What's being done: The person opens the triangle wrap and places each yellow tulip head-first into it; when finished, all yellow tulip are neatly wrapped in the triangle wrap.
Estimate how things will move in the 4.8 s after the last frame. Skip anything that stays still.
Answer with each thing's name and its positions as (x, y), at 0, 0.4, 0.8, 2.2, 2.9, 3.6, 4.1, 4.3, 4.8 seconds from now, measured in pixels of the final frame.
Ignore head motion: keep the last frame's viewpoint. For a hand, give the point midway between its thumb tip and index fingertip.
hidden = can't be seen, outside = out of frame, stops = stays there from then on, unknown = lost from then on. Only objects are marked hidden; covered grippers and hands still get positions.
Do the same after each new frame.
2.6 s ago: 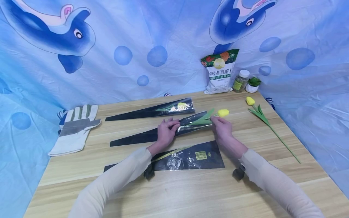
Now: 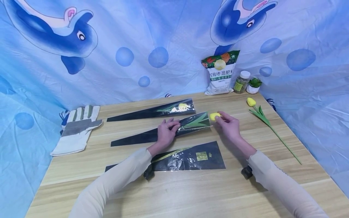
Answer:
yellow tulip with green stem: (190, 124) (186, 125) (182, 127) (175, 126) stops
black triangle wrap with gold stripe: (172, 160) (172, 160) (172, 160) (172, 160) (172, 160) (172, 159) (172, 154) stops
left hand: (177, 124) (177, 124) (177, 124) (176, 123) (177, 124) (198, 155) (197, 150) stops
right hand: (215, 114) (211, 116) (208, 119) (202, 124) (216, 131) (216, 144) (218, 141) (219, 140) (222, 138)

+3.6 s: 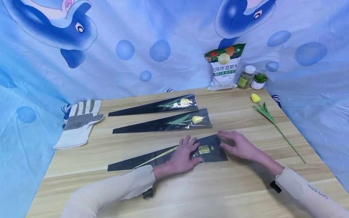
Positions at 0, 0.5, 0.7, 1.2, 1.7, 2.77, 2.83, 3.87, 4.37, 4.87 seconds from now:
black triangle wrap with gold stripe: (172, 155) (172, 150) (173, 150) (172, 149) (172, 149) (170, 148) stops
left hand: (199, 152) (198, 147) (199, 146) (197, 145) (195, 141) stops
right hand: (217, 141) (220, 139) (221, 137) (224, 135) (217, 130) (278, 119) (279, 121) (276, 126) (277, 127) (274, 124)

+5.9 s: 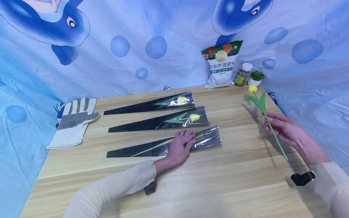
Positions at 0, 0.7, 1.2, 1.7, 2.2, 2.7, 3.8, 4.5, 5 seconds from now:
yellow tulip with green stem: (266, 116) (266, 114) (269, 108) (263, 110) (254, 114) (245, 119) (231, 129) (226, 132) (223, 133)
right hand: (266, 117) (266, 116) (267, 112) (257, 111) (248, 115) (240, 120) (229, 129) (226, 133) (224, 135)

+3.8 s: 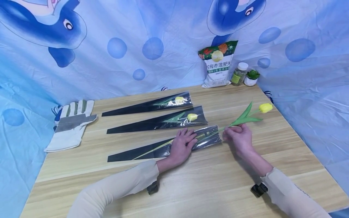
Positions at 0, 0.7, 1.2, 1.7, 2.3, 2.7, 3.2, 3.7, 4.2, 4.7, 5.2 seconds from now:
yellow tulip with green stem: (228, 127) (223, 131) (221, 132) (218, 132) (219, 132) (219, 132) (218, 132) (219, 131) (217, 133) (214, 135) (207, 138)
right hand: (226, 127) (223, 132) (222, 133) (220, 134) (244, 122) (244, 123) (242, 123) (241, 123) (240, 124) (237, 128) (228, 133)

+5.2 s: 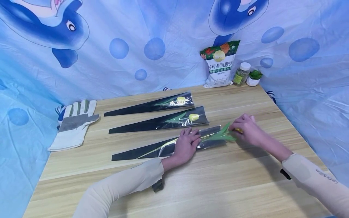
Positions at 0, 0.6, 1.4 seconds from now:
yellow tulip with green stem: (208, 139) (201, 140) hidden

